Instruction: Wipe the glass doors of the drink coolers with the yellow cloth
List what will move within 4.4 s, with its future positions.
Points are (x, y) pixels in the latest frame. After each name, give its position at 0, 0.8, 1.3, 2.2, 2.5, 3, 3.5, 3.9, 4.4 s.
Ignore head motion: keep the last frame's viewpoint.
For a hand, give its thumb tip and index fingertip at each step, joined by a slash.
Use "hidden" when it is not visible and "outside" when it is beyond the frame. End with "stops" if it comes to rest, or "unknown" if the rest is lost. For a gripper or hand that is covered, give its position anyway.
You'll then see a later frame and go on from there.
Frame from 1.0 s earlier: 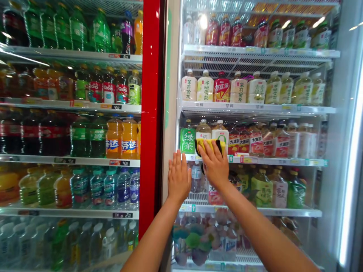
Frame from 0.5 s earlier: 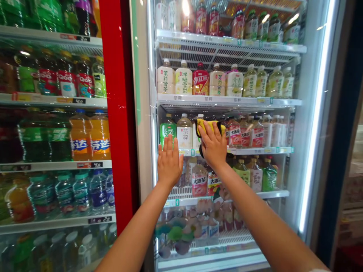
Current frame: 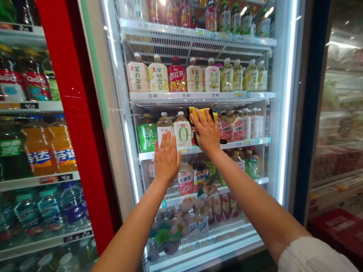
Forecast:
yellow cloth with black trim: (203, 119) (235, 133) (252, 132) (258, 118) (266, 132) (280, 129) (292, 126) (298, 115) (292, 93)
left hand: (179, 151)/(175, 134) (212, 146)/(213, 129) (219, 144)/(220, 127) (240, 142)/(249, 129) (247, 140)/(255, 126) (256, 135)/(270, 120) (269, 133)/(283, 119) (277, 128)/(286, 115) (278, 114)/(289, 97)
right hand: (197, 128)/(191, 115) (226, 139)/(225, 125) (243, 136)/(244, 123) (252, 124)/(249, 111) (260, 137)/(259, 124) (272, 135)/(273, 122) (284, 131)/(287, 118) (290, 121)/(291, 109) (286, 100)/(284, 88)

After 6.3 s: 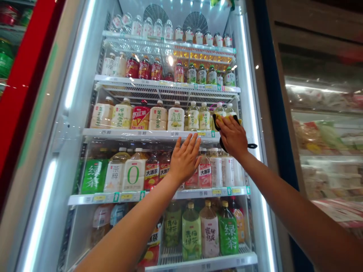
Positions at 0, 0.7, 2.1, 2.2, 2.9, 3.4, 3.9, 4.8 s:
yellow cloth with black trim: (227, 124) (196, 116) (145, 133) (140, 125) (86, 136) (65, 135) (50, 135) (71, 123)
left hand: (201, 157)/(201, 138) (173, 157)/(173, 138) (113, 170)/(113, 148) (113, 170)/(113, 148) (72, 171)/(70, 149) (55, 182)/(54, 159) (49, 188)/(51, 166) (54, 185)/(47, 163)
right hand: (221, 130)/(215, 119) (187, 124)/(183, 111) (139, 141)/(136, 128) (134, 133)/(133, 119) (79, 148)/(72, 135) (60, 145)/(47, 134) (46, 144)/(30, 138) (61, 133)/(49, 124)

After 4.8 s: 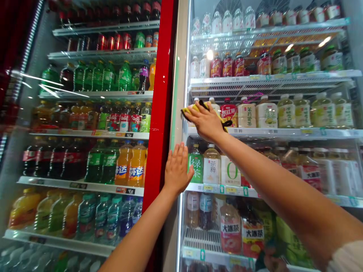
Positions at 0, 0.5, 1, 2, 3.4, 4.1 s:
yellow cloth with black trim: (201, 113) (190, 109) (192, 113) (195, 97) (234, 84) (255, 86)
left hand: (191, 164)/(188, 146) (186, 150)/(181, 135) (182, 138)/(174, 118) (188, 120)/(185, 105) (224, 96)/(226, 84) (246, 93)/(247, 77)
right hand: (195, 122)/(184, 115) (185, 118)/(174, 114) (186, 124)/(176, 121) (195, 104)/(184, 101) (236, 94)/(227, 84) (255, 96)/(245, 84)

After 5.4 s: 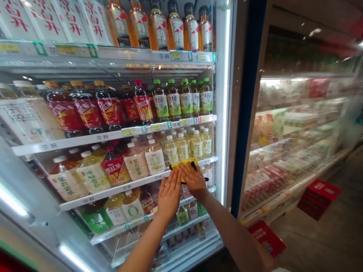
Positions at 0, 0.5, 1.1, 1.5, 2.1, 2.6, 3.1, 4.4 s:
yellow cloth with black trim: (185, 167) (202, 153) (221, 153) (225, 136) (215, 145) (205, 148) (182, 155) (112, 168)
left hand: (175, 188)/(180, 172) (194, 171)/(199, 157) (215, 167)/(221, 154) (216, 153)/(222, 139) (205, 162)/(209, 147) (184, 165)/(182, 149) (157, 175)/(153, 158) (87, 204)/(68, 188)
right hand: (186, 178)/(178, 170) (204, 163)/(196, 153) (224, 162)/(218, 151) (225, 147)/(221, 134) (215, 155)/(208, 144) (198, 157)/(195, 147) (179, 165)/(171, 159) (103, 178)/(89, 167)

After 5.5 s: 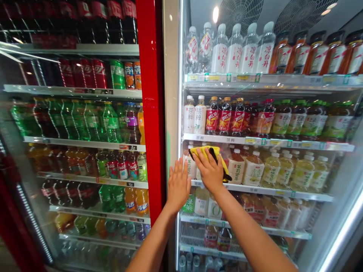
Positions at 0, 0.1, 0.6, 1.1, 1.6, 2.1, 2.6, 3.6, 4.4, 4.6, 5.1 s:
yellow cloth with black trim: (208, 158) (207, 166) (197, 161) (187, 152) (188, 151) (187, 145) (191, 134) (212, 131) (232, 119) (254, 110) (260, 114)
left hand: (189, 177)/(187, 162) (188, 178)/(185, 163) (179, 171)/(176, 156) (171, 171)/(169, 156) (173, 165)/(172, 149) (174, 156)/(176, 141) (183, 146)/(183, 129) (219, 140)/(222, 121) (236, 130)/(245, 111) (266, 122)/(271, 101) (266, 125)/(275, 105)
right hand: (201, 165)/(193, 155) (200, 174)/(190, 165) (190, 167)/(181, 158) (178, 161)/(172, 157) (180, 160)/(171, 154) (181, 155)/(172, 145) (189, 146)/(183, 133) (239, 144)/(239, 128) (270, 147)/(271, 130) (276, 146)/(280, 128) (291, 146)/(299, 129)

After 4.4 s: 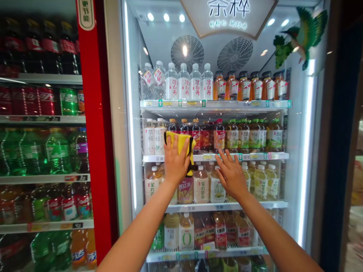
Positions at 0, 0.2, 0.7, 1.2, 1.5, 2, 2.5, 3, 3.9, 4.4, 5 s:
yellow cloth with black trim: (180, 145) (199, 135) (204, 138) (212, 142) (233, 145) (244, 137) (255, 133) (277, 129) (305, 146) (305, 141) (300, 130)
left hand: (187, 155)/(189, 138) (211, 146)/(209, 128) (212, 148)/(212, 131) (218, 150)/(219, 135) (239, 157)/(243, 142) (254, 150)/(256, 134) (263, 146)/(270, 128) (283, 140)/(292, 124) (302, 155)/(321, 142) (308, 150)/(319, 136) (304, 140)/(315, 126)
right hand: (219, 168)/(215, 153) (223, 166)/(221, 151) (235, 165)/(235, 151) (254, 169)/(255, 154) (261, 166)/(263, 151) (272, 166)/(274, 151) (285, 166)/(288, 151) (313, 164)/(313, 148) (335, 162)/(343, 146) (328, 161)/(318, 148) (317, 153)/(312, 139)

